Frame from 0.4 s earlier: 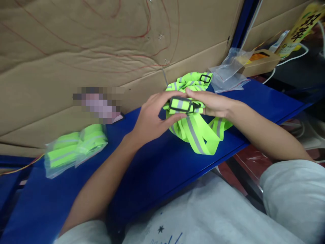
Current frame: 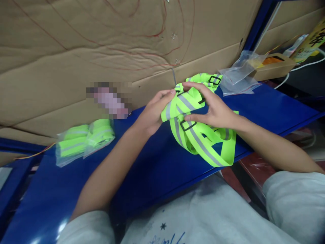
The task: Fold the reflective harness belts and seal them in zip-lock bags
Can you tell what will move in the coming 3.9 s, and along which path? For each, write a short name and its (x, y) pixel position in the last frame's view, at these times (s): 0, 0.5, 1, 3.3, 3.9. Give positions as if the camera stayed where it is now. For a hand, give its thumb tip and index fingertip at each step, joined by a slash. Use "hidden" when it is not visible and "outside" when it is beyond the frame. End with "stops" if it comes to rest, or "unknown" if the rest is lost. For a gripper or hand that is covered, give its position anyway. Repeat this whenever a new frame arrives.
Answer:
neon green reflective harness belt: (196, 122) (201, 123) (200, 128) (143, 46) (168, 115)
left hand: (176, 89)/(178, 95) (198, 128)/(183, 72) (180, 96)/(176, 96) unknown
right hand: (187, 117)/(182, 85) (193, 85)/(196, 100) (200, 89)/(191, 88) outside (173, 84)/(178, 99)

